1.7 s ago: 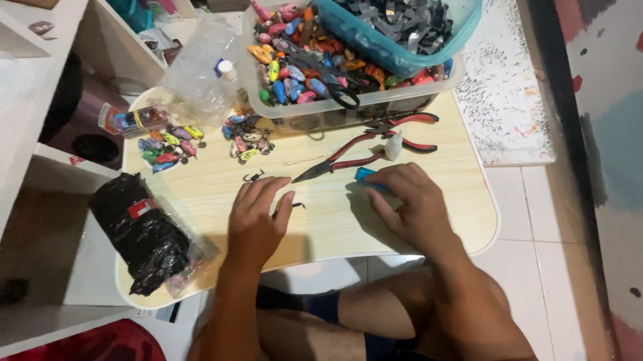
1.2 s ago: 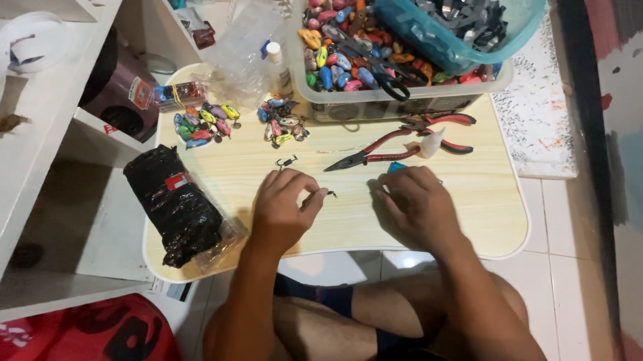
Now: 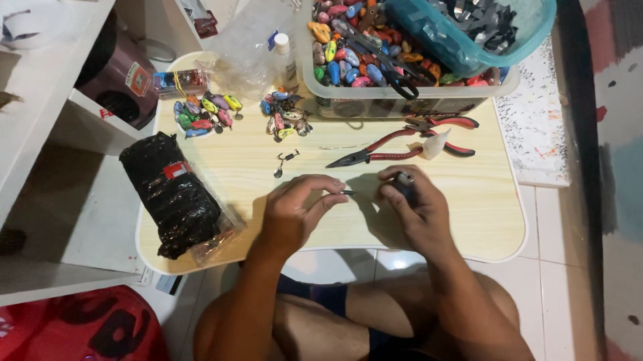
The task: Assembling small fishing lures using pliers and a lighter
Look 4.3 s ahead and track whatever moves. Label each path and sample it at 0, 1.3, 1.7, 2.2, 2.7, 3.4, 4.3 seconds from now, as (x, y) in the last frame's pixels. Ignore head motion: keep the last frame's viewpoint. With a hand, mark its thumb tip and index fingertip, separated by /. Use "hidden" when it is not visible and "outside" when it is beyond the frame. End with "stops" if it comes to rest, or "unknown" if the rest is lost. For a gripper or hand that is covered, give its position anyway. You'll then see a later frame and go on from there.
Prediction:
blue lighter: (404, 186) (402, 205) (401, 208) (400, 207) (396, 187) (385, 207) (382, 204)
fishing hook with black sleeve and spinner: (345, 193) (363, 194) (363, 198) (363, 198) (359, 194) (355, 189) (363, 189)
left hand: (346, 195)/(339, 191) (355, 199)/(355, 197) (356, 201)/(354, 201) (353, 199)/(353, 207) (350, 193)/(348, 199) (350, 193)/(344, 195) (364, 198)/(355, 196)
right hand: (383, 189)/(378, 178) (367, 203)/(367, 192) (367, 204)/(366, 195) (365, 205)/(368, 194) (387, 198)/(385, 175) (396, 192)/(370, 215) (388, 182)/(374, 219)

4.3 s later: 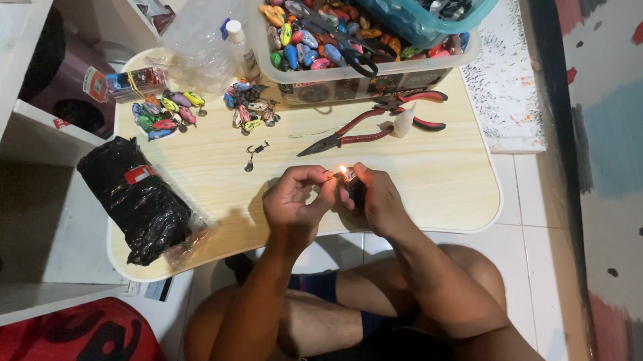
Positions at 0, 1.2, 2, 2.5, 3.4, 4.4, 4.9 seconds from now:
blue lighter: (355, 187) (359, 187) (380, 182) (382, 182) (385, 177) (358, 187) (358, 190)
fishing hook with black sleeve and spinner: (335, 173) (338, 173) (347, 177) (347, 178) (348, 173) (341, 174) (343, 176)
left hand: (336, 182)/(327, 181) (333, 177)/(324, 175) (343, 182)/(335, 181) (345, 183)/(337, 184) (345, 179)/(344, 176) stops
right hand: (361, 164)/(350, 202) (370, 163)/(343, 197) (352, 180)/(350, 173) (353, 182)/(349, 174) (359, 175)/(353, 170) (370, 166)/(352, 207) (371, 167)/(349, 204)

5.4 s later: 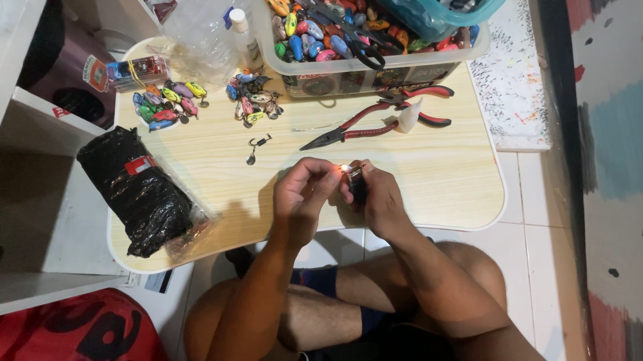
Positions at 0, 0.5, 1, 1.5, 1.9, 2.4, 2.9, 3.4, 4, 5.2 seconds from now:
blue lighter: (357, 183) (376, 186) (368, 183) (358, 184) (359, 183) (361, 183) (381, 166) (318, 169) (289, 114) (301, 113)
fishing hook with black sleeve and spinner: (343, 168) (347, 165) (352, 172) (345, 174) (345, 173) (345, 170) (337, 162) (268, 153) (252, 148) (274, 149)
left hand: (341, 172)/(344, 173) (333, 171)/(335, 169) (336, 174)/(340, 179) (338, 173)/(344, 175) (337, 171)/(342, 172) (336, 171)/(342, 173) (320, 170)/(324, 167) (255, 160)/(257, 158) (243, 158)/(245, 154) (267, 162)/(265, 160)
right hand: (370, 159)/(346, 193) (388, 159)/(362, 185) (371, 157)/(354, 198) (367, 162)/(351, 194) (371, 161)/(353, 194) (372, 157)/(350, 192) (396, 146)/(368, 163) (323, 178)/(317, 160) (294, 116)/(285, 111) (371, 145)/(357, 153)

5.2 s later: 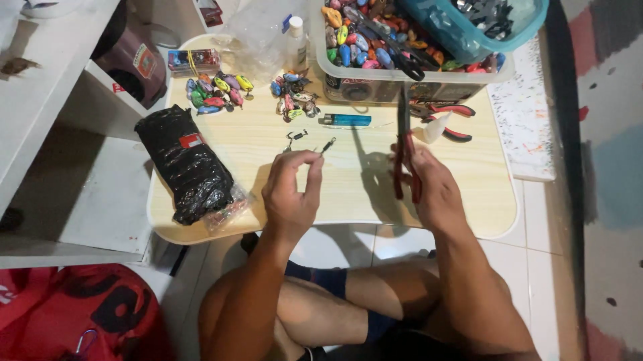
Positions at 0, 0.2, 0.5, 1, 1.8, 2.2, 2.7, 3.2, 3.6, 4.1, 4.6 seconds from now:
red-handled needle-nose pliers: (405, 145) (418, 148) (412, 163) (407, 172) (397, 181) (384, 175) (383, 171) stops
fishing hook with black sleeve and spinner: (328, 145) (339, 151) (342, 150) (351, 143) (353, 144) (355, 147) (358, 152) (357, 155) stops
left hand: (319, 157)/(318, 155) (332, 162)/(333, 159) (337, 163)/(337, 159) (347, 155)/(349, 152) (348, 155)/(350, 152) (353, 159)/(352, 154) (358, 160)/(360, 155) (356, 159)/(355, 150) (357, 161)/(355, 155) (355, 159)/(355, 154) (351, 159)/(351, 156)
right hand: (418, 152)/(400, 158) (435, 169)/(404, 174) (393, 208)/(404, 204) (408, 204)/(400, 187) (410, 216)/(384, 182) (398, 210)/(381, 172) (394, 200)/(379, 173) (391, 193)/(381, 175) (387, 187)/(379, 175) (395, 185)/(385, 169) (391, 187)/(381, 173)

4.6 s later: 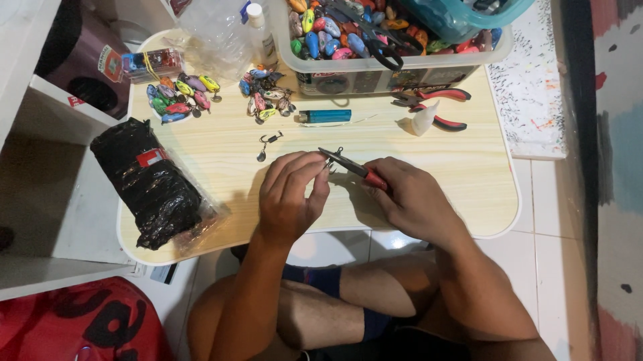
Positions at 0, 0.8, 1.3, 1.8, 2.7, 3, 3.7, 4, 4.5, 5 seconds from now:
blue lighter: (325, 116) (325, 116) (325, 116) (325, 116) (325, 116) (325, 116) (325, 116) (310, 117) (352, 118) (366, 118)
red-handled needle-nose pliers: (363, 172) (365, 165) (366, 169) (386, 157) (367, 172) (366, 172) (361, 178) stops
fishing hook with black sleeve and spinner: (334, 159) (330, 159) (332, 157) (326, 156) (318, 149) stops
fishing hook with black sleeve and spinner: (270, 140) (270, 140) (270, 140) (270, 140) (270, 140) (270, 140) (277, 140) (273, 138) (309, 109) (321, 114)
left hand: (325, 167)/(324, 163) (323, 168)/(323, 165) (324, 166)/(324, 164) (317, 163)/(319, 164) (272, 142)/(274, 137) (267, 144)/(257, 126) (281, 144)/(273, 140) (279, 142)/(276, 139) (302, 116)/(304, 108) (311, 127)/(314, 119)
right hand: (374, 191)/(364, 176) (379, 186)/(363, 160) (376, 187)/(364, 167) (390, 177)/(381, 153) (373, 182)/(371, 158) (363, 180)/(365, 160) (349, 146)/(342, 122) (322, 117)/(310, 109) (318, 132)/(318, 93) (329, 127)/(328, 116)

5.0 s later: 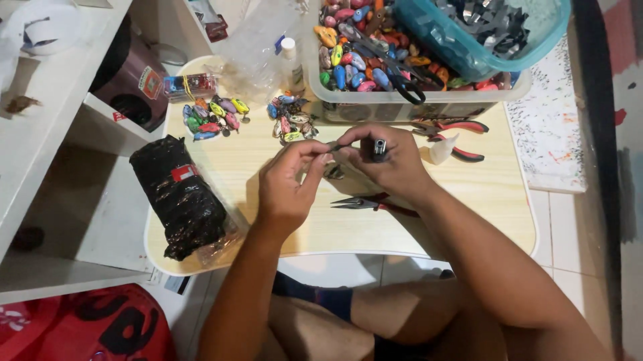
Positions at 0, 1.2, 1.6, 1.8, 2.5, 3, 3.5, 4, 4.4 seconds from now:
blue lighter: (377, 149) (383, 157) (384, 156) (386, 155) (384, 157) (384, 155) (386, 149) (380, 152) (380, 132)
fishing hook with black sleeve and spinner: (336, 147) (338, 154) (338, 154) (338, 152) (338, 153) (338, 154) (334, 151) (333, 151) (324, 142)
left hand: (326, 155)/(328, 148) (331, 157)/(333, 154) (328, 158)/(331, 154) (328, 158)/(333, 153) (327, 162)/(330, 156) (328, 157)/(329, 154) (324, 154)/(324, 151) (322, 154)/(322, 151) (313, 148)/(311, 145)
right hand: (342, 155)/(342, 145) (344, 163)/(345, 153) (344, 161)/(346, 151) (346, 159)/(347, 150) (344, 160)/(345, 152) (345, 161)/(346, 152) (350, 154)/(353, 130) (344, 159)/(346, 149) (365, 140)/(364, 119)

